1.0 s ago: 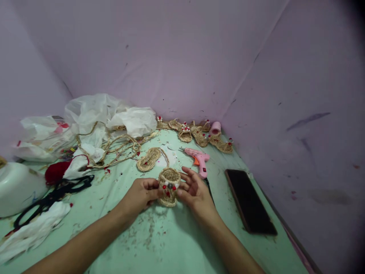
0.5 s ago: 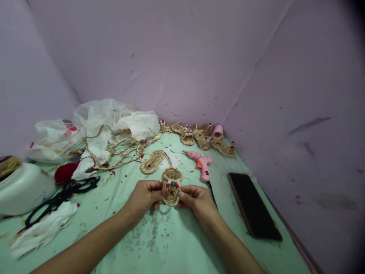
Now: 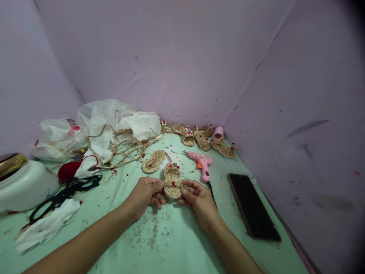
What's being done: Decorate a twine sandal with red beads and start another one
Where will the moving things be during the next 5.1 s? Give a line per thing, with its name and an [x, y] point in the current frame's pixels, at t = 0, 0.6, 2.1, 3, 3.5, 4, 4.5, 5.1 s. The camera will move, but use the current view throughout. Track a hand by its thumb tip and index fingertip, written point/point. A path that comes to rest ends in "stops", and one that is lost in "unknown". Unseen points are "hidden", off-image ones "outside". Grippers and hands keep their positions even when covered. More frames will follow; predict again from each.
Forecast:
small twine sandal with red beads: [172, 182] [175, 183] [171, 141] [171, 141] [174, 140] [174, 132] [175, 140] [175, 140]
coiled twine sole with loose end: [153, 162] [153, 162] [150, 182] [169, 204] [162, 217] [164, 214] [164, 211] [157, 219]
left hand: [170, 183]/[169, 190] [171, 188]/[170, 192] [139, 211]/[148, 207] [153, 219]/[163, 206] [174, 140]/[172, 136] [171, 133]/[170, 129] unknown
right hand: [179, 189]/[182, 184] [184, 182]/[183, 182] [181, 128]/[182, 128] [183, 191]/[180, 185] [172, 213]/[170, 204] [174, 213]/[169, 204] [172, 214]/[169, 203] [175, 210]/[174, 190]

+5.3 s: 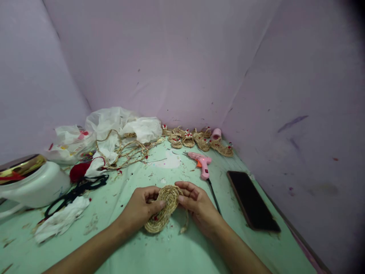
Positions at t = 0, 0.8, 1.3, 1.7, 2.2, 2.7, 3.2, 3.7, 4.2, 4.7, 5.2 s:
coiled twine sole with loose end: [162, 209] [158, 221] [160, 227] [155, 203] [158, 202] [162, 204] [164, 206] [164, 209] [164, 210] [165, 210] [168, 204]
left hand: [168, 203]/[168, 199] [162, 217]/[167, 218] [161, 226]/[165, 228] [163, 196]/[161, 195] [164, 197]/[163, 194] [167, 197]/[167, 199] [166, 194]/[165, 181] [161, 195]/[161, 193] [161, 196]/[161, 194] [163, 194]/[161, 190] [163, 189]/[162, 182]
right hand: [177, 198]/[176, 187] [173, 199]/[173, 206] [176, 199]/[173, 203] [179, 197]/[174, 191] [177, 199]/[179, 199] [176, 198]/[176, 196] [175, 196]/[179, 195] [174, 198]/[177, 196] [173, 199]/[178, 198] [177, 195]/[180, 190] [180, 192]/[182, 187]

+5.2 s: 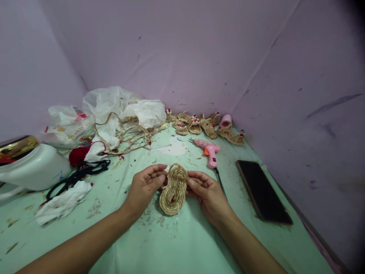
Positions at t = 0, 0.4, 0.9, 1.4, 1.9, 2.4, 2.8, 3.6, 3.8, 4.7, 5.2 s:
left hand: [168, 176]/[167, 168] [169, 181]/[167, 173] [169, 181]/[168, 176] [170, 182]/[167, 176] [170, 182]/[169, 171] [168, 181]/[170, 174] [169, 178]/[169, 176] stops
right hand: [188, 180]/[189, 175] [188, 180]/[189, 177] [185, 182]/[187, 183] [188, 182]/[189, 177] [188, 184]/[189, 180] stops

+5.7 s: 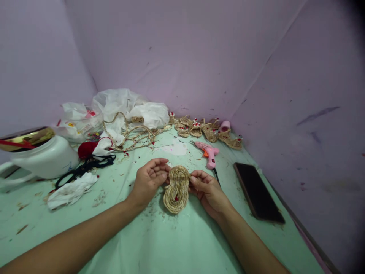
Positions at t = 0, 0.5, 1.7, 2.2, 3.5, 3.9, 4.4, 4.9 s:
left hand: [170, 175]/[167, 163] [170, 174]/[168, 173] [172, 174]/[169, 170] [174, 177]/[170, 169] [172, 176]/[167, 168] [173, 177]/[167, 170] [173, 175]/[166, 170] [176, 178]/[172, 172]
right hand: [190, 178]/[192, 176] [189, 180]/[193, 178] [191, 177]/[194, 175] [190, 177]/[192, 175] [193, 172]/[196, 173] [194, 169]/[195, 170] [191, 173]/[192, 173] [191, 175]/[193, 171]

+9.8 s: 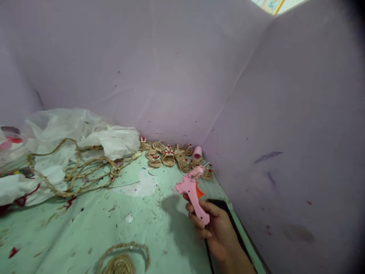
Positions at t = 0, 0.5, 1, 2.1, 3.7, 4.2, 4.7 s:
pink hot glue gun: [192, 192] [187, 190] [185, 195] stops
black-handled scissors: hidden hidden outside hidden outside outside [29, 223]
crumpled white tissue tangled with red yarn: [14, 189] [2, 222] outside outside outside [9, 242] [22, 198]
right hand: [199, 201]/[189, 199] [186, 200]/[188, 197] [84, 245]/[92, 217] outside/[20, 185] [81, 178]/[83, 169] outside/[8, 246] [13, 249]/[12, 273]

